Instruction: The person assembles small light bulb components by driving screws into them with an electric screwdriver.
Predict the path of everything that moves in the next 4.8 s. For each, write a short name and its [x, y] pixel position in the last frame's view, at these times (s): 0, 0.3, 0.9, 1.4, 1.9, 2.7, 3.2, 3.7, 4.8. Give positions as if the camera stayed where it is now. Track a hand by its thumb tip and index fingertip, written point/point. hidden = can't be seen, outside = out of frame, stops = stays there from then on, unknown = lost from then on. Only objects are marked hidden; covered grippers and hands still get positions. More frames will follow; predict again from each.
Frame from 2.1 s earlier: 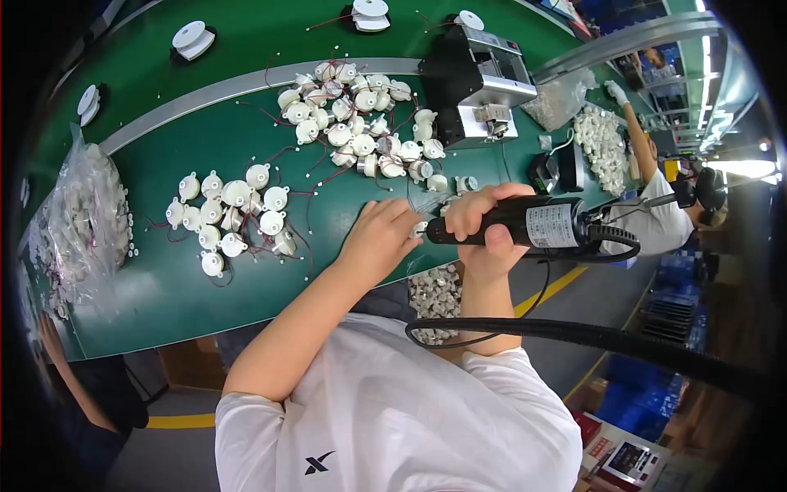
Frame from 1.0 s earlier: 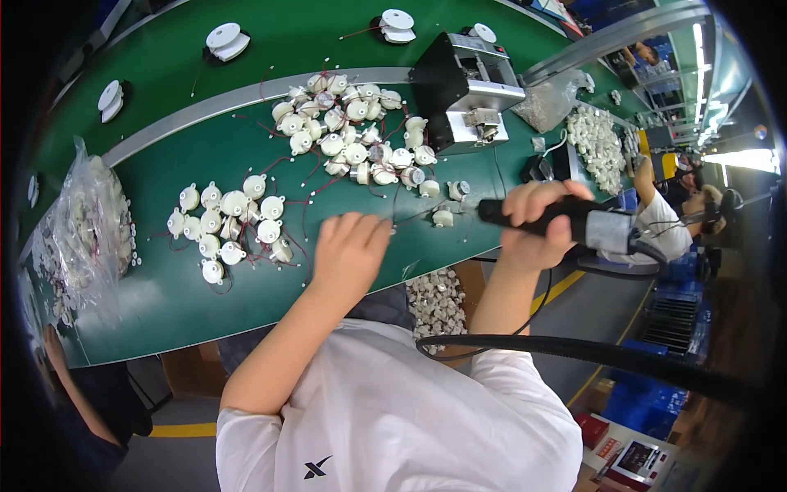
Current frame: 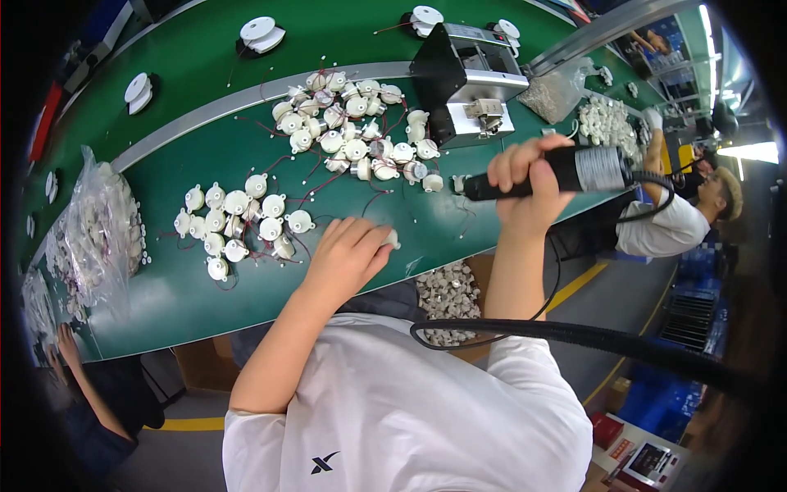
black electric screwdriver: [551, 172] [509, 207] [469, 219] [466, 226] [579, 173] [557, 158] [597, 210] [584, 188] [529, 182]
white round wired component: [390, 239] [392, 230] [400, 229] [401, 227] [363, 237] [303, 237] stops
white round wired component: [457, 184] [457, 184] [457, 184] [457, 184] [457, 184] [463, 179] [458, 192] [453, 205] [449, 206]
left hand: [384, 250]/[385, 233] [394, 243]/[393, 217] [398, 246]/[395, 225] [396, 246]/[399, 221] [366, 255]/[359, 236] [447, 201]/[464, 181] [469, 193]/[465, 186] [438, 202]/[438, 196] [443, 220]/[445, 199]
right hand: [535, 163]/[545, 144] [483, 212]/[499, 172] [441, 228]/[454, 182] [422, 229]/[447, 197] [581, 161]/[589, 126] [534, 141]/[547, 131] [604, 199]/[611, 179] [579, 176]/[590, 154] [502, 171]/[516, 155]

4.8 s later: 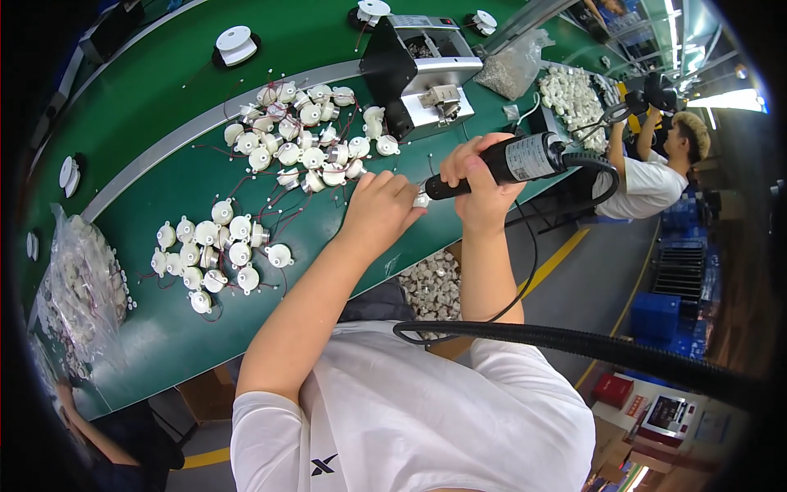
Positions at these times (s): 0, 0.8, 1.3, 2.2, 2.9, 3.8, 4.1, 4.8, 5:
black electric screwdriver: [498, 165] [521, 81] [509, 158] [500, 163] [502, 163] [524, 76] [507, 159] [466, 167] [463, 172]
left hand: [417, 215]/[415, 193] [417, 219]/[420, 194] [417, 218]/[415, 198] [417, 216]/[413, 195] [418, 213]/[415, 191] [389, 217]/[394, 194] [398, 220]/[394, 193] [404, 223]/[392, 201] [405, 220]/[393, 200]
right hand: [468, 158]/[481, 139] [501, 63]/[513, 60] [478, 153]/[490, 132] [460, 161]/[476, 138] [460, 159]/[477, 144] [498, 64]/[509, 55] [471, 163]/[487, 132] [424, 171]/[443, 146] [418, 177]/[439, 156]

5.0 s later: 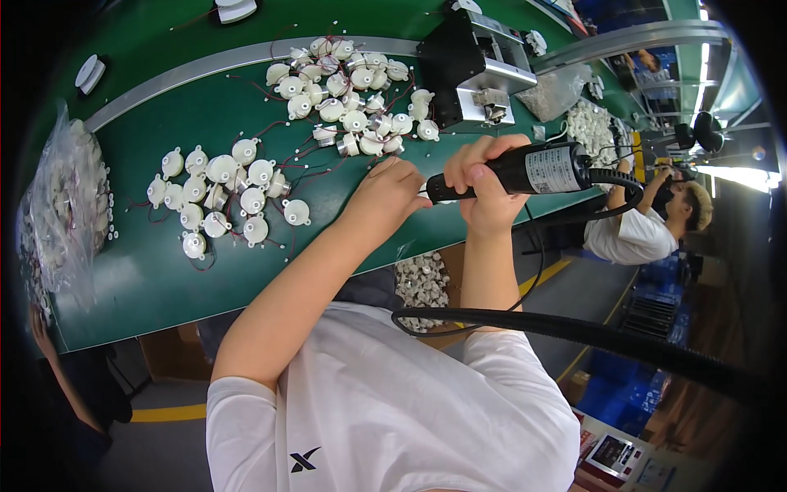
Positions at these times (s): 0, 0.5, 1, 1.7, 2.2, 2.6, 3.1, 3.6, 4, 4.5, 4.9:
black electric screwdriver: [512, 173] [589, 145] [570, 116] [556, 138] [531, 108] [523, 107] [521, 107] [523, 117] [521, 105] [515, 86] [516, 95]
white round wired component: [423, 191] [405, 220] hidden hidden hidden [308, 215] stops
left hand: [425, 207]/[419, 185] [402, 233]/[403, 210] [406, 236]/[424, 200] [377, 223]/[379, 217] [360, 236]/[357, 209] [410, 239]/[418, 191] [425, 186]/[435, 141] stops
right hand: [469, 167]/[493, 153] [582, 126]/[593, 115] [557, 94]/[570, 88] [533, 123]/[550, 109] [502, 93]/[520, 81] [492, 94]/[510, 79] [487, 96]/[505, 76] [475, 102]/[499, 86] [479, 96]/[496, 76] [473, 69]/[490, 56] [469, 74]/[488, 65]

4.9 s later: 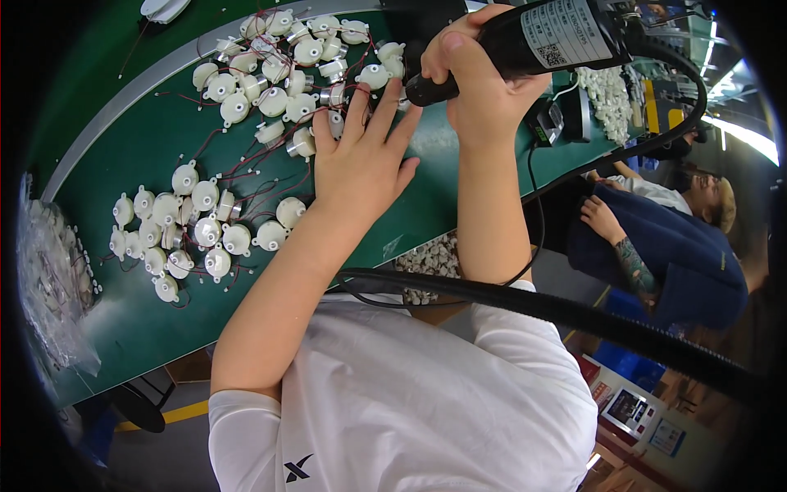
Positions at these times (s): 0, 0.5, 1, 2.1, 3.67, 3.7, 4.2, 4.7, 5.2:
black electric screwdriver: [516, 47] [528, 65] [604, 115] [589, 63] [527, 138] [526, 140] [513, 165] [468, 156] [445, 165]
white round wired component: [403, 97] [409, 105] [410, 170] [350, 251] hidden hidden hidden hidden hidden
white round wired component: hidden hidden [372, 140] [341, 175] [341, 175] [341, 175] [350, 187] [349, 186] [345, 182]
left hand: [407, 161]/[414, 110] [398, 146]/[414, 114] [395, 175]/[406, 149] [336, 252]/[345, 235] [314, 242]/[312, 189] [334, 235]/[333, 179] [348, 227]/[357, 190] stops
right hand: [445, 24]/[472, 8] [470, 53]/[496, 25] [577, 86]/[599, 79] [563, 36]/[580, 37] [471, 131]/[499, 86] [472, 130]/[501, 84] [461, 161]/[497, 111] [400, 155]/[433, 101] [357, 170]/[397, 131]

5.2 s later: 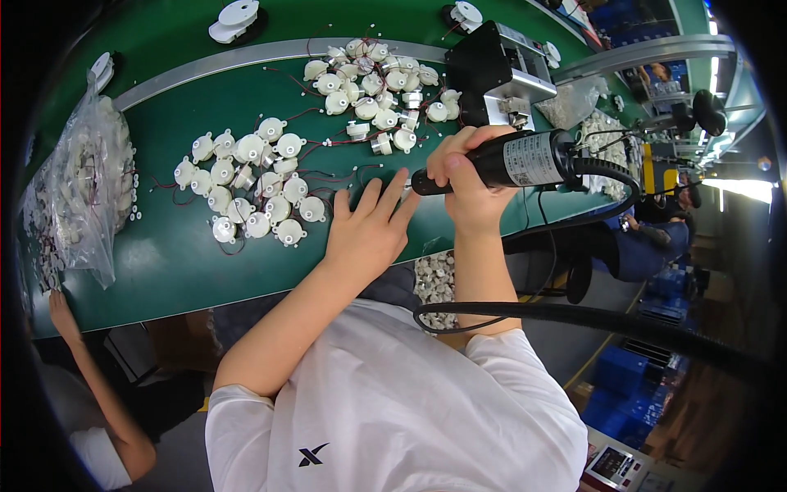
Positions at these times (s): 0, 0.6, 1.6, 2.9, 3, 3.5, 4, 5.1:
black electric screwdriver: [498, 164] [601, 150] [563, 159] [521, 149] [519, 149] [565, 138] [582, 104] [488, 155]
white round wired component: [405, 139] [405, 139] [405, 139] [415, 177] [414, 175] [412, 180] [415, 187] [415, 187]
white round wired component: hidden hidden hidden hidden hidden hidden [379, 184] [392, 198]
left hand: [397, 228]/[412, 197] [396, 225]/[404, 207] [388, 164]/[402, 137] [417, 194]/[419, 169] [417, 191]/[417, 168] [410, 193]/[413, 173] [384, 207]/[393, 184] [392, 212]/[387, 186]
right hand: [441, 159]/[471, 139] [591, 126]/[604, 125] [541, 146]/[555, 132] [477, 143]/[500, 122] [470, 143]/[494, 124] [528, 130]/[545, 110] [563, 88]/[576, 86] [448, 155]/[470, 123]

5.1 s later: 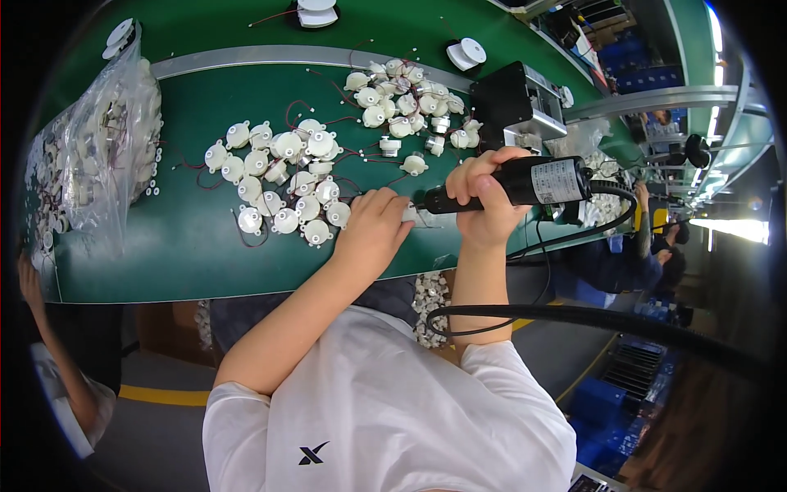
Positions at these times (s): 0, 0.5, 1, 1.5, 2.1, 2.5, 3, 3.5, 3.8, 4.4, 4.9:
black electric screwdriver: [510, 184] [499, 192] [601, 196] [588, 154] [554, 199] [539, 197] [536, 200] [530, 201] [523, 206] [608, 178] [588, 165]
white round wired component: [414, 164] [414, 164] [414, 164] [414, 164] [419, 180] [422, 191] [426, 204] [428, 209] [430, 207] [398, 212] [368, 217]
left hand: [408, 226]/[406, 202] [407, 227]/[404, 204] [411, 238]/[419, 200] [400, 232]/[409, 219] [407, 191]/[423, 168] [397, 183]/[413, 162] [418, 219]/[424, 198] [420, 221]/[426, 202] [422, 220]/[424, 203] [365, 225]/[372, 215] [382, 166]/[386, 150]
right hand: [477, 180]/[498, 155] [459, 184]/[482, 170] [600, 183]/[612, 170] [576, 137]/[587, 136] [528, 189]/[547, 176] [507, 185]/[527, 172] [504, 192]/[525, 168] [498, 190]/[518, 176] [480, 195]/[507, 185] [605, 162]/[616, 158] [573, 149]/[583, 148]

